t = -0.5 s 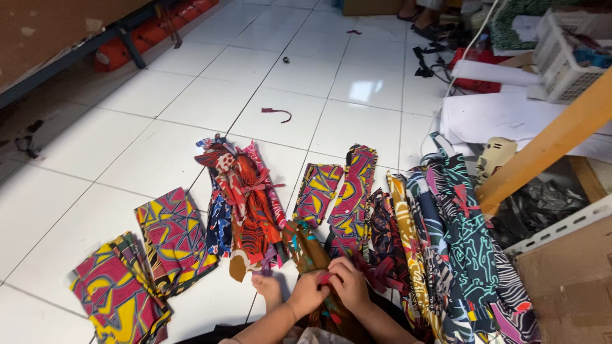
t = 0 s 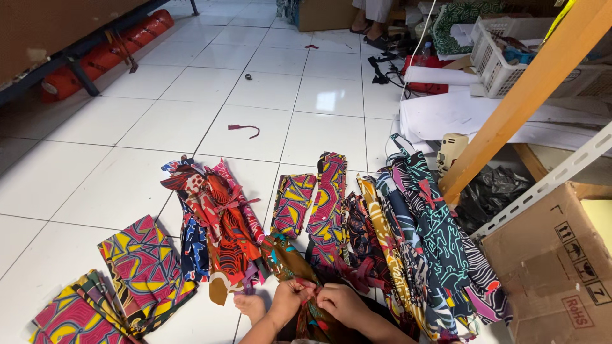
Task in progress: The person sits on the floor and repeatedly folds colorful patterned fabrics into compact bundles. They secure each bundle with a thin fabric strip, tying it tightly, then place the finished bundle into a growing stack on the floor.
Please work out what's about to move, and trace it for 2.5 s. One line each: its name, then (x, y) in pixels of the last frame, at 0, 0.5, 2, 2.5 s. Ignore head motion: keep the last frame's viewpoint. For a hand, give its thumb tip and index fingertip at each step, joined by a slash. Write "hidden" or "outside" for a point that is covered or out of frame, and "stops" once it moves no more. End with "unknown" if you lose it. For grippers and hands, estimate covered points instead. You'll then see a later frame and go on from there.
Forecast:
brown fabric bundle with teal spots: (301, 282) (299, 298) (306, 303) (266, 254)
pink fabric tie strip: (308, 289) (298, 292) (316, 310) (270, 256)
left hand: (311, 289)/(313, 288) (305, 295)/(300, 284) (295, 298)/(295, 289) (155, 332)/(140, 329)
right hand: (319, 302)/(323, 300) (308, 301)/(306, 295) (324, 311)/(322, 304) (275, 251)/(268, 232)

